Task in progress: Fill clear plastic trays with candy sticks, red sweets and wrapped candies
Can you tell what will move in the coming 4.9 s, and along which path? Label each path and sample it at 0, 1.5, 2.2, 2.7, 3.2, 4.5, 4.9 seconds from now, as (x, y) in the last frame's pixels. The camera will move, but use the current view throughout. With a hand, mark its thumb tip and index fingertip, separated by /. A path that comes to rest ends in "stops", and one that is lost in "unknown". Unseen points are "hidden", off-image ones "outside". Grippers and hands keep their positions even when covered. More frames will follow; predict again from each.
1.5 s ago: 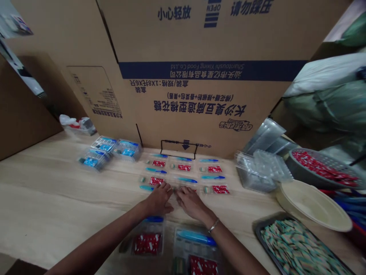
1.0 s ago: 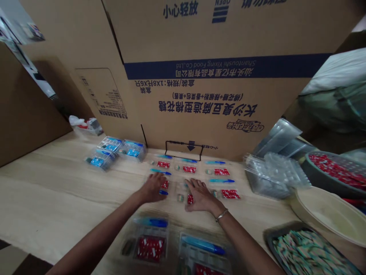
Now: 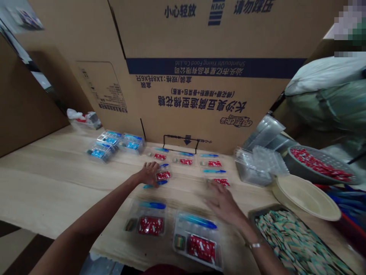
blue candy stick: (156, 184) (331, 231) hidden hidden hidden hidden hidden
clear tray with red sweets: (161, 174) hidden (143, 199) (150, 221) (147, 218) stops
clear tray with red sweets: (218, 180) (218, 180) (218, 180) (218, 180) (205, 185) (193, 217) (193, 217)
clear tray with red sweets: (158, 154) (158, 154) (158, 154) (158, 154) (158, 154) (153, 168) (157, 178)
clear tray with red sweets: (184, 159) (184, 159) (184, 159) (184, 159) (184, 159) (179, 167) (185, 177)
right hand: (206, 203)/(207, 186) (328, 254)/(326, 261) unknown

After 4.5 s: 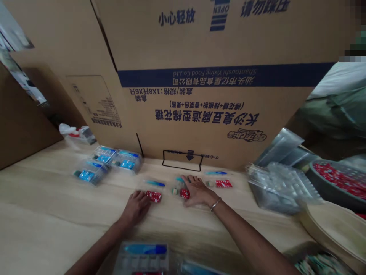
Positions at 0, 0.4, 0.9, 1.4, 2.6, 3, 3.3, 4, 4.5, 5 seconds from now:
clear tray with red sweets: (143, 261) (143, 261) (143, 261) (143, 261) (143, 261) (143, 261) (143, 261) (143, 261) outside (127, 257)
clear tray with red sweets: (201, 269) (201, 269) (201, 269) (201, 269) (201, 269) (201, 269) (201, 269) (201, 269) outside outside
clear tray with red sweets: (152, 193) (155, 206) (151, 211) (162, 212) hidden hidden hidden hidden hidden hidden
clear tray with red sweets: (182, 190) (189, 203) (166, 207) (163, 205) (169, 209) hidden hidden hidden hidden hidden
clear tray with red sweets: (220, 181) (220, 181) (220, 181) (220, 181) (208, 194) (163, 207) (165, 210) (126, 187) (116, 182) (116, 182)
stack of filled clear trays: outside outside outside outside outside outside outside outside outside (129, 266)
left hand: (149, 203)/(150, 204) (150, 215)/(151, 198) (148, 195)/(152, 197) (151, 198)/(147, 188) (165, 229)/(172, 190) (144, 195)/(145, 191) (154, 210)/(153, 196) (124, 198)/(134, 193) outside/(148, 256) outside/(132, 271)
right hand: (187, 206)/(181, 175) (195, 221)/(189, 187) (175, 229)/(168, 187) (196, 195)/(192, 175) (212, 206)/(210, 186) (172, 227)/(166, 193) (172, 233)/(170, 193) (220, 266)/(211, 232) outside/(237, 268) outside/(208, 244)

